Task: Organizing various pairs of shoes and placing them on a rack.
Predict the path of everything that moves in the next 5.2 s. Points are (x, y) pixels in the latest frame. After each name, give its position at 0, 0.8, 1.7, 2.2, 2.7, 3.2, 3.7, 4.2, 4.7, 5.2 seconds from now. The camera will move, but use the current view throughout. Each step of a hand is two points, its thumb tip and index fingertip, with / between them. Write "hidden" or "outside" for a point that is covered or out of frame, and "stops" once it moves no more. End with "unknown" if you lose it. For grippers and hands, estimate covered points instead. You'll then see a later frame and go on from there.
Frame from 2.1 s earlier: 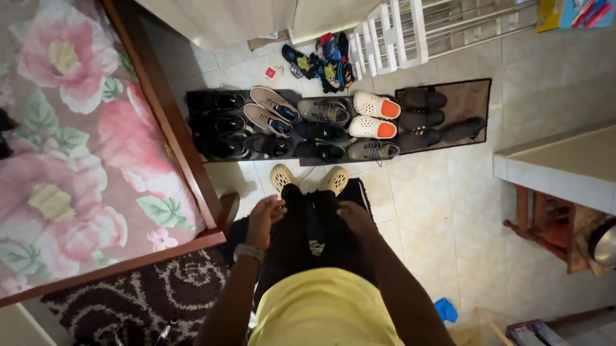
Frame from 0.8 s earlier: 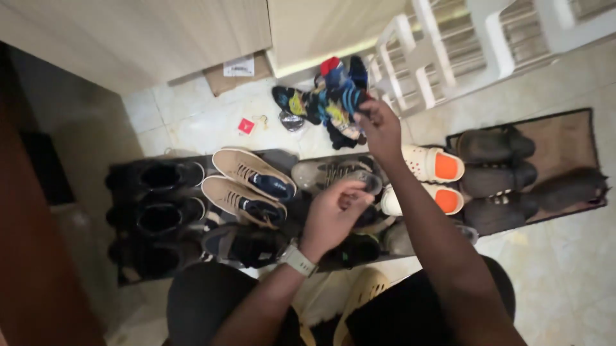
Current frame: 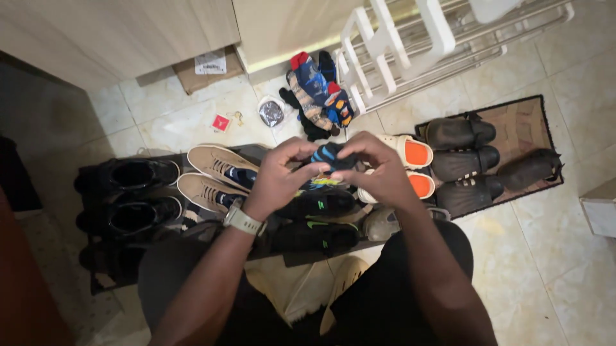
black SpongeBob sock with blue stripes: (328, 161) (309, 169) (319, 184) (320, 190) (317, 194) (307, 192) (302, 181) (301, 178) (303, 180) (296, 177)
left hand: (324, 170)/(322, 156) (306, 151)/(303, 145) (319, 203)/(319, 175) (305, 209)/(306, 187) (307, 210)/(302, 190) (301, 196)/(293, 184) (291, 195)/(286, 175) (291, 194)/(269, 170) (299, 194)/(293, 172) (279, 180)/(266, 160)
right hand: (337, 177)/(342, 156) (317, 195)/(336, 179) (330, 195)/(326, 178) (333, 204)/(337, 183) (326, 212)/(334, 193) (329, 207)/(327, 202) (316, 202)/(329, 193) (327, 198)/(343, 194) (322, 189)/(318, 177) (316, 206)/(330, 192)

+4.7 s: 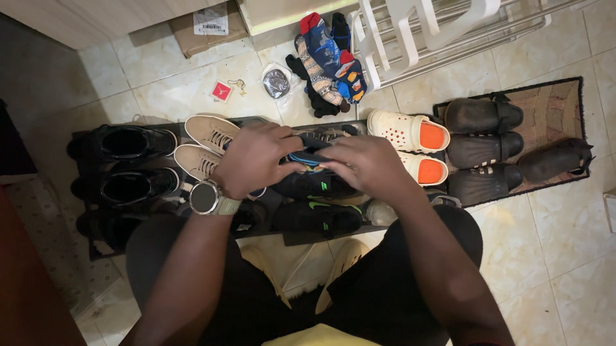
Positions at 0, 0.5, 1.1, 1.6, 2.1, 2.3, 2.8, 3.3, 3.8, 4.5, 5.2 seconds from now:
black SpongeBob sock with blue stripes: (307, 158) (299, 154) (299, 111) (240, 90) (288, 70) (305, 154) outside outside hidden hidden hidden
left hand: (302, 174)/(297, 149) (281, 157)/(267, 134) (291, 120)/(277, 103) (99, 16)/(83, 14) (184, 20)/(161, 8) (295, 174)/(277, 171) outside outside unknown
right hand: (327, 170)/(323, 156) (320, 187)/(337, 172) (297, 162)/(301, 126) (334, 140)/(319, 117) (366, 111)/(358, 97) (347, 149)/(319, 148) outside unknown

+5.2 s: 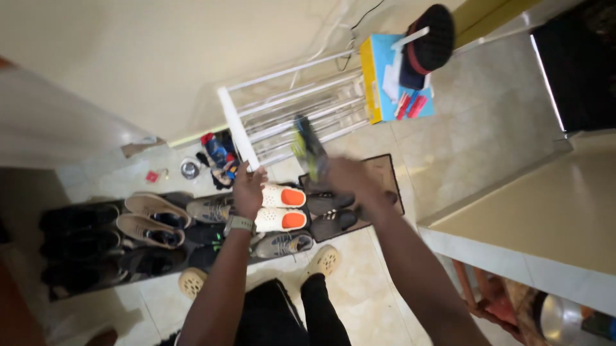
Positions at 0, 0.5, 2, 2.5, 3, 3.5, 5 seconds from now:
black SpongeBob sock with blue stripes: (310, 150) (317, 165) (422, 124) (388, 130) (372, 173) (368, 275) (325, 242)
bunch of red clothes pegs: (411, 106) (411, 106) (411, 106) (411, 106) (411, 106) (411, 106) (331, 171)
left hand: (264, 171)/(257, 160) (256, 174)/(253, 168) (389, 116)/(366, 106) (393, 116)/(379, 105) (389, 170)/(370, 166) (368, 273)/(370, 274) (355, 235)/(350, 232)
right hand: (325, 174)/(330, 170) (330, 190)/(332, 184) (420, 138)/(422, 131) (406, 147)/(404, 141) (375, 199)/(370, 181) (393, 280)/(379, 271) (335, 173)/(330, 170)

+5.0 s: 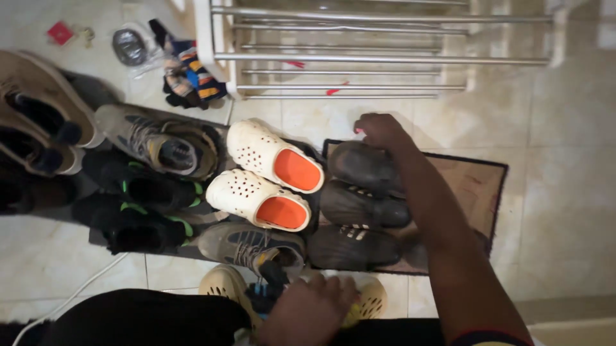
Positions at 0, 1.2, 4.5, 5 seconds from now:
black SpongeBob sock with blue stripes: (269, 286) (260, 308) hidden hidden
bunch of red clothes pegs: (358, 130) (328, 86) hidden hidden
left hand: (348, 304)/(339, 290) (343, 324)/(336, 305) unknown
right hand: (364, 139)/(357, 129) (333, 80)/(332, 79) unknown

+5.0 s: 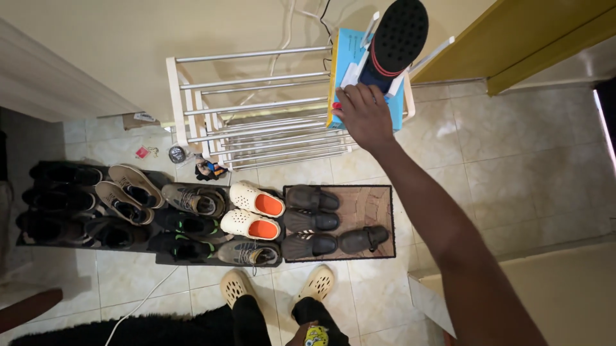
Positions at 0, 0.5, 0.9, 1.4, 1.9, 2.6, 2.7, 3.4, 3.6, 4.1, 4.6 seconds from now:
black SpongeBob sock with blue stripes: hidden hidden (360, 275) (359, 287) (178, 85) (161, 63) (167, 64) (185, 90) (209, 127) (209, 126) (202, 135)
right hand: (333, 112)/(339, 89) (354, 266)/(350, 250) (347, 301)/(351, 280) (357, 293)/(360, 272) (183, 109)/(183, 72) (162, 73)/(173, 63) (162, 67)/(173, 58) (188, 107)/(191, 100) (198, 120)/(200, 117) (203, 120)/(205, 113) (198, 127)/(202, 135)

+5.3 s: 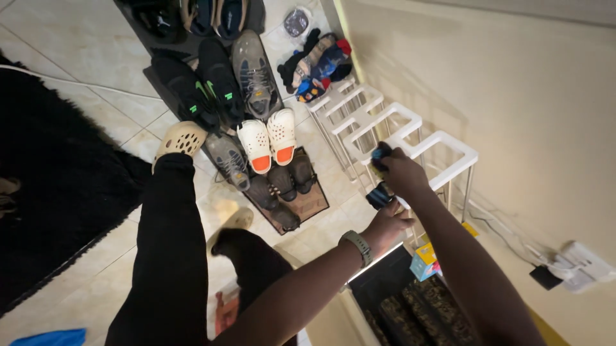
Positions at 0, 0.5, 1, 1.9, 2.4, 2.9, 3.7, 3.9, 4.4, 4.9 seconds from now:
black SpongeBob sock with blue stripes: (381, 175) (381, 149) (371, 111) (337, 128) (363, 97) (332, 111) (378, 153) (392, 152) (511, 139) (485, 149)
left hand: (412, 225)/(412, 194) (417, 201)/(394, 191) (391, 190)/(366, 174) (410, 217)/(392, 184) unknown
right hand: (388, 172)/(385, 162) (384, 155)/(381, 142) (369, 112)/(371, 108) (347, 134)/(339, 133) (358, 93)/(353, 89) (339, 119)/(333, 117) (391, 177)/(383, 173) (419, 177)/(395, 164) (510, 165)/(515, 143) (469, 176)/(480, 155)

